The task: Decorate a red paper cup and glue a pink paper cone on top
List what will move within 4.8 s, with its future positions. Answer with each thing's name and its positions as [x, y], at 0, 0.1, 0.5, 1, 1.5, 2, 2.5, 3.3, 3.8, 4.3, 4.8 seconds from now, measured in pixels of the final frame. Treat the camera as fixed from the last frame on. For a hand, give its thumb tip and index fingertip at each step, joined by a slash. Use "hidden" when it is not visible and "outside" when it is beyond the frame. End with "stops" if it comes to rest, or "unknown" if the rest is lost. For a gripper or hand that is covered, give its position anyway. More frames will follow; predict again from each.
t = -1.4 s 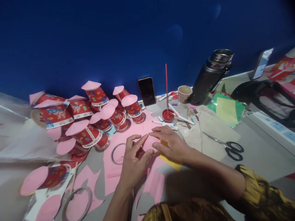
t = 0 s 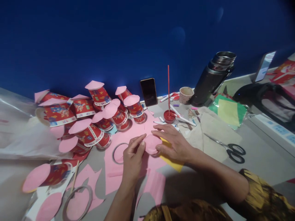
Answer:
left hand: [145, 141]/[146, 135] [145, 140]/[146, 135] [146, 143]/[145, 135] [151, 148]/[148, 136] [151, 149]/[148, 136] [151, 149]/[148, 136] [148, 147]/[147, 138] [142, 149]/[144, 138] [146, 162]/[148, 147] [148, 166]/[150, 152] [150, 167]/[153, 153]
right hand: [155, 147]/[151, 134] [156, 144]/[151, 133] [156, 145]/[151, 134] [154, 150]/[149, 136] [153, 152]/[149, 136] [154, 153]/[149, 135] [156, 143]/[151, 132] [161, 139]/[154, 131] [160, 155]/[157, 141] [162, 157]/[157, 145] [163, 156]/[157, 150]

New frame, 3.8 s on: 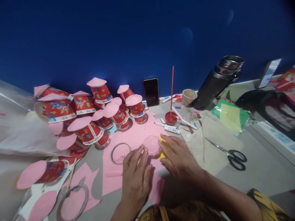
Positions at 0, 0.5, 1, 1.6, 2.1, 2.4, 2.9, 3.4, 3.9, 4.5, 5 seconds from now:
red paper cup with pink cone top: [153, 146] [152, 146] [152, 147] [152, 147] [152, 145] [151, 146] [151, 147] [150, 145] [152, 153] [72, 167] [93, 141]
left hand: [146, 164]/[149, 150] [148, 169]/[150, 154] [149, 170]/[153, 155] [142, 156]/[144, 148] [148, 149]/[146, 140] [146, 147]/[144, 139] [155, 152]/[139, 132] [149, 148]/[134, 134] [155, 165]/[144, 137] [84, 164]/[68, 160] [100, 144]/[85, 134]
right hand: [161, 157]/[158, 143] [162, 160]/[158, 147] [163, 159]/[158, 152] [167, 146]/[161, 142] [159, 143]/[156, 136] [158, 140]/[153, 135] [167, 140]/[162, 133] [161, 149]/[158, 154] [162, 146]/[162, 152] [163, 149]/[160, 156] [160, 150]/[161, 156]

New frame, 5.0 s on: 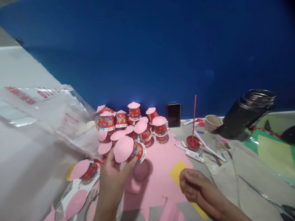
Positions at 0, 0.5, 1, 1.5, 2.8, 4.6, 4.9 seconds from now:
red paper cup with pink cone top: [130, 150] [134, 132] [137, 118] [133, 111] [132, 119] hidden [119, 117]
right hand: [183, 174]/[184, 182] [184, 172]/[184, 180] [184, 170]/[184, 179] [184, 169]/[184, 178] [161, 168]/[159, 165] [178, 206]/[179, 206] [178, 206]/[177, 206]

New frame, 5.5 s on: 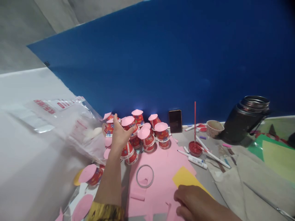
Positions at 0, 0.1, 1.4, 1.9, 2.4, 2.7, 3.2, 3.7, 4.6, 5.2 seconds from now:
red paper cup with pink cone top: [130, 126] [129, 127] [133, 138] stops
black smartphone with orange case: [175, 121] [175, 121] [175, 121] [175, 120] [177, 116] [180, 161] [178, 171] [180, 176] [179, 171] [181, 173]
left hand: [134, 126]/[117, 113] [134, 126]/[117, 113] [143, 145]/[139, 135] unknown
right hand: [183, 212]/[180, 211] [182, 212]/[180, 211] [186, 120]/[183, 120] [175, 111]/[177, 109] [179, 102]/[180, 108] [183, 122]/[192, 138] [190, 165]/[183, 160] [191, 174]/[188, 165] [198, 217]/[191, 196] [214, 181]/[206, 170]

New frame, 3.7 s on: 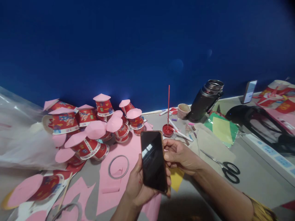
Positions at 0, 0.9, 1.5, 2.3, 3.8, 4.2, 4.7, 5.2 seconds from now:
left hand: [143, 153]/[166, 163] [142, 151]/[161, 150] [143, 151]/[164, 152] [147, 152]/[161, 149] [146, 152]/[161, 153] stops
right hand: [163, 158]/[160, 150] [168, 195]/[162, 177] [181, 158]/[175, 150] [154, 181]/[151, 161] [172, 186]/[167, 169] [176, 181]/[170, 167] [173, 189]/[168, 172] [174, 197]/[168, 178]

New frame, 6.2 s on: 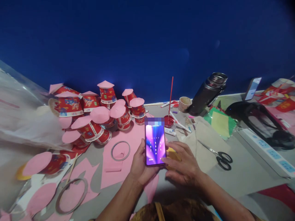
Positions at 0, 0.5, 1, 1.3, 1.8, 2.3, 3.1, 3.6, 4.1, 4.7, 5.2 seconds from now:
right hand: [167, 175]/[163, 160] [168, 170]/[164, 155] [162, 165]/[158, 147] [175, 166]/[169, 151] [170, 164]/[166, 150] [174, 167]/[169, 153] [198, 166]/[191, 160] [196, 168]/[191, 164] [195, 166]/[190, 165] [194, 166]/[190, 164] [192, 146]/[185, 150]

